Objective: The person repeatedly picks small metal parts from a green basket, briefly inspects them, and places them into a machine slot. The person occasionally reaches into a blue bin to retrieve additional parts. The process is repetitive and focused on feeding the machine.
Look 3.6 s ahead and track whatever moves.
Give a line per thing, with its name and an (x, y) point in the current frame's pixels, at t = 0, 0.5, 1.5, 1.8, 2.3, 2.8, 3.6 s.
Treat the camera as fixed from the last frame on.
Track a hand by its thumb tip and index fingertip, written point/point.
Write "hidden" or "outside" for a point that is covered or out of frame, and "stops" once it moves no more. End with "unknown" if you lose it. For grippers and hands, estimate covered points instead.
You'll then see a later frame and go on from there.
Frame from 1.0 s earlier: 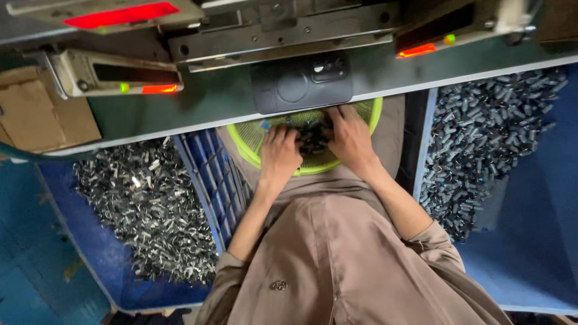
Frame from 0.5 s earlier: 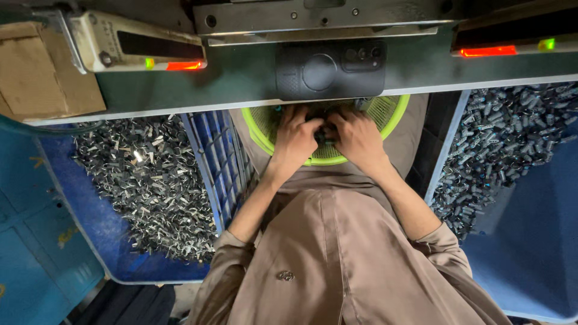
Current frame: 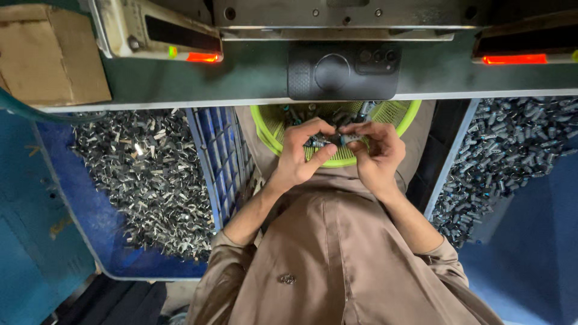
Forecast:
small dark gray metal part: hidden hidden hidden hidden (356, 144) (350, 134) hidden
left hand: (338, 149)/(333, 134) (339, 142)/(346, 132) (371, 125)/(357, 118) (364, 130)/(366, 118) (341, 144)/(344, 134) (337, 144)/(335, 133) (337, 160)/(338, 148)
right hand: (353, 142)/(361, 133) (356, 137)/(372, 133) (389, 26)/(380, 21) (379, 133)/(376, 122) (360, 137)/(363, 132) (351, 137)/(370, 130) outside

